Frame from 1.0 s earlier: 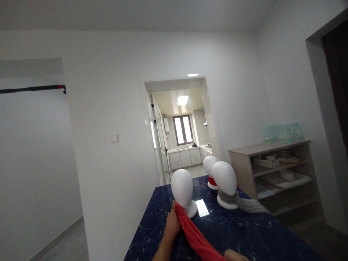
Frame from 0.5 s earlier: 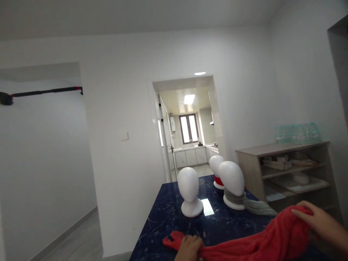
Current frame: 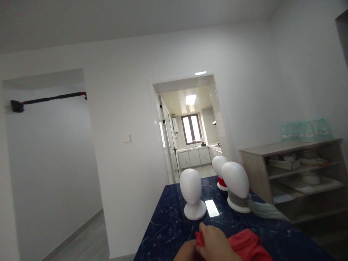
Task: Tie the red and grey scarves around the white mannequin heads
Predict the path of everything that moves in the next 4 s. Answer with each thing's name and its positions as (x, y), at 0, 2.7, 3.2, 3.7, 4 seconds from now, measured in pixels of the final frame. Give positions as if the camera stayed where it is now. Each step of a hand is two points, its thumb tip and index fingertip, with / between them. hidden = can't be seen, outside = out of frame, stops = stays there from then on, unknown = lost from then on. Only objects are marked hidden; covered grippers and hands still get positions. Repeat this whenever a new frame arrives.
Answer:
white mannequin head: (237, 184) (236, 184) (195, 192) (191, 194) (191, 195)
coral red scarf: (244, 246) (203, 249) stops
grey scarf: (259, 209) (244, 204) (248, 210) (229, 213) (216, 220)
left hand: (205, 260)/(206, 260) (207, 255)/(209, 246) (203, 226)/(193, 204) (198, 225)/(183, 202) (195, 226)/(182, 204)
right hand: (205, 247)/(201, 236) (246, 201)/(245, 195) (208, 204)/(208, 203) (204, 218)/(206, 219) (217, 230)/(211, 227)

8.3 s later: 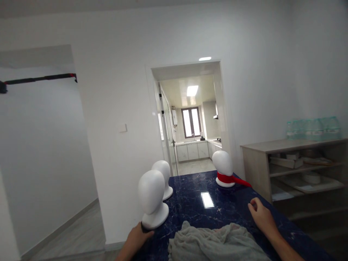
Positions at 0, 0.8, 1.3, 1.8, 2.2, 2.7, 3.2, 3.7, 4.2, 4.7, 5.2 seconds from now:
grey scarf: (215, 244) (224, 244) (196, 213) (179, 194) (179, 199) stops
left hand: (154, 231)/(149, 225) outside/(225, 239) unknown

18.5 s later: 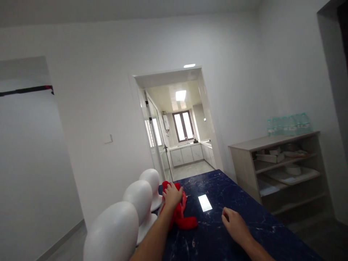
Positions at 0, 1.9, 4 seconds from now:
white mannequin head: (113, 236) (118, 257) hidden
deep red scarf: (178, 210) (168, 219) (168, 219)
left hand: (194, 200)/(188, 196) outside outside
right hand: (223, 215)/(224, 220) (198, 232)/(197, 234) unknown

